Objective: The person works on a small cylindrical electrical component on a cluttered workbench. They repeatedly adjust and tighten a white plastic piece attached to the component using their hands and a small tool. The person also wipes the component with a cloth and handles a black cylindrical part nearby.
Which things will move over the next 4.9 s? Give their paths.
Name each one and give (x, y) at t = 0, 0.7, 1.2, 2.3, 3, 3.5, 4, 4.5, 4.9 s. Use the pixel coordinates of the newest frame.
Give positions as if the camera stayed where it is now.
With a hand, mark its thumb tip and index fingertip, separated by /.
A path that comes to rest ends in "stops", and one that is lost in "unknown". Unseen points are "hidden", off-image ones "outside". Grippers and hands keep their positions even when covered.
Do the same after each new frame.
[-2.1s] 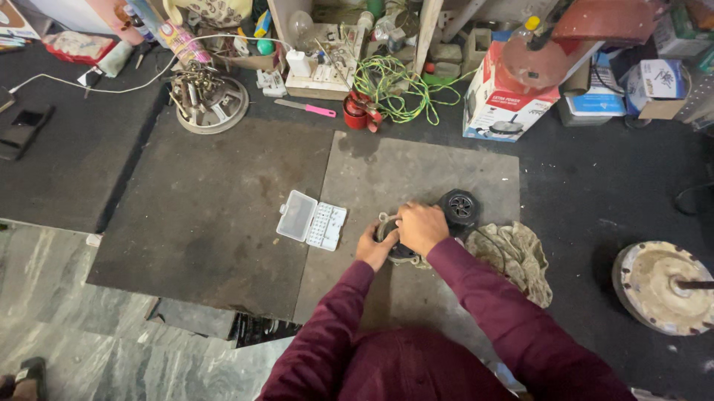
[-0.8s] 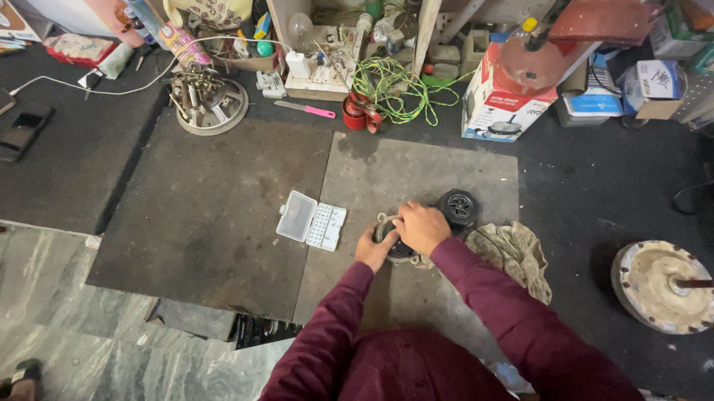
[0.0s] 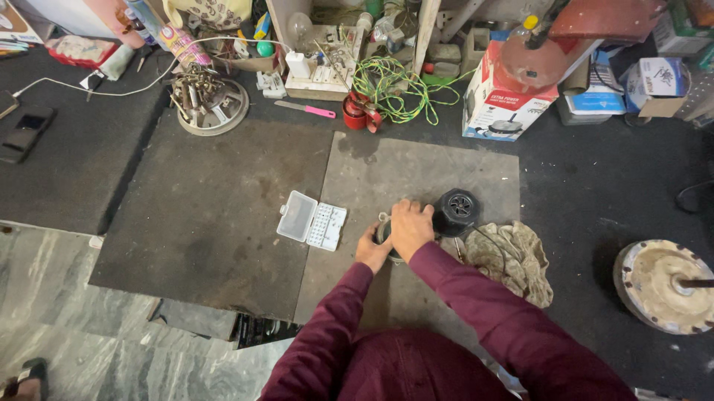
small round motor with white capacitor: (389, 237) (404, 238) (397, 247) (401, 244) (407, 240) (400, 241) (409, 239) stops
dirty beige cloth: (505, 260) (505, 260) (505, 260) (505, 260) (505, 260) (521, 264) (514, 262) stops
left hand: (396, 235)/(382, 222) (397, 235)/(378, 223) (386, 240)/(383, 226) (399, 232)/(399, 227) (391, 231)/(377, 221) (388, 248)/(395, 217) (414, 257)/(412, 219) (414, 249)/(402, 215) (415, 244)/(399, 213)
right hand: (397, 221)/(401, 213) (404, 219)/(398, 213) (397, 233)/(387, 229) (414, 230)/(406, 223) (438, 258)/(442, 238) (457, 253)/(457, 242) (473, 250)/(463, 252) (446, 282)/(447, 275) (447, 278)/(453, 264)

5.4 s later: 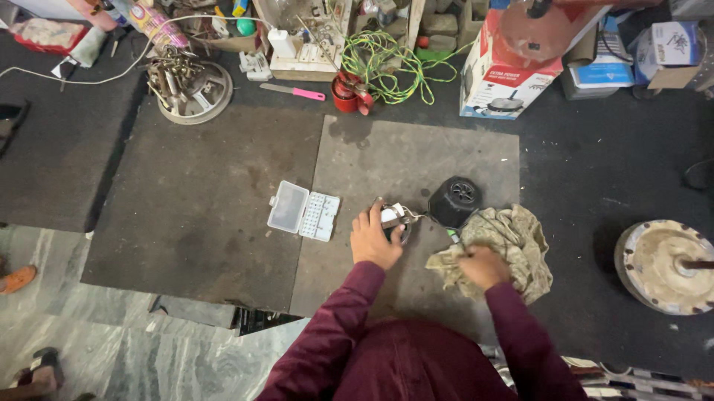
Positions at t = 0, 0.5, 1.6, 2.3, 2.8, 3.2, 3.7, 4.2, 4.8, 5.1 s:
green-handled screwdriver: (455, 237) (475, 204) hidden (471, 219) stops
right hand: (458, 260)/(461, 262) (484, 235)/(482, 230) (456, 233)/(454, 213) (425, 221)/(426, 211) (408, 223)/(407, 213) (407, 222)/(409, 215) (410, 224)/(412, 214) (409, 224)/(414, 216) (408, 222)/(409, 214) (409, 221)/(409, 212)

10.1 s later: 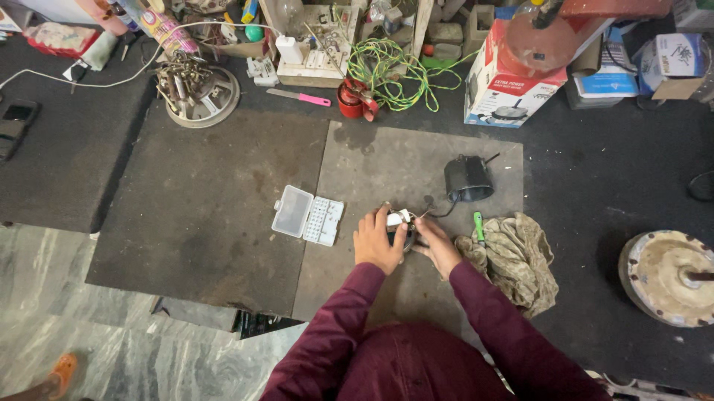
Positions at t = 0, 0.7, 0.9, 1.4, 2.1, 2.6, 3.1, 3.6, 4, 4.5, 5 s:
left hand: (405, 227)/(386, 204) (396, 218)/(381, 202) (392, 216)/(380, 201) (398, 222)/(386, 204) (400, 226)/(389, 204) (403, 232)/(390, 205) (404, 237)/(391, 205) (404, 235)/(389, 203) (404, 241)/(393, 205) (386, 248)/(362, 230) (400, 235)/(401, 238)
right hand: (421, 221)/(412, 216) (432, 213)/(417, 220) (431, 212)/(418, 218) (423, 211)/(408, 219) (420, 219)/(409, 224) (417, 230)/(410, 225) (419, 231)/(411, 229) (422, 234)/(416, 232) (421, 234)/(419, 233) (416, 235)/(410, 235) (404, 243)/(402, 246)

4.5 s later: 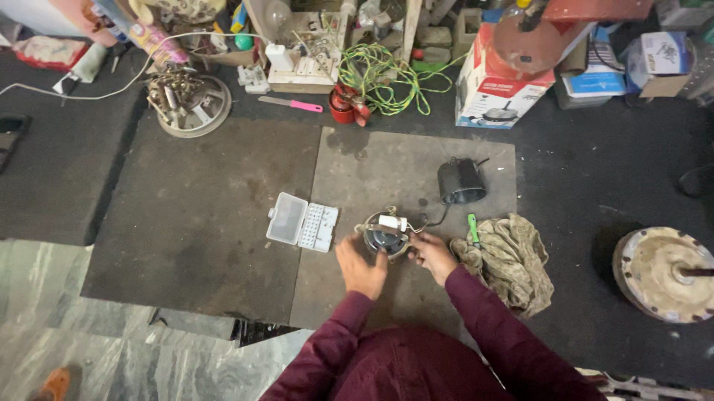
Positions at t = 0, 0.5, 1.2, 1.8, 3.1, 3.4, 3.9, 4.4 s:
left hand: (382, 252)/(358, 235) (396, 238)/(397, 241) (386, 234)/(389, 236) (380, 236)/(384, 241) (387, 239)/(387, 242) (386, 241)/(385, 241) (387, 241)/(386, 243) (382, 236)/(383, 242)
right hand: (413, 238)/(407, 238) (401, 246)/(399, 249) (398, 254)/(407, 265) (390, 240)/(394, 233) (406, 228)/(410, 229) (404, 234)/(406, 211) (403, 233)/(398, 209) (397, 226)/(397, 204)

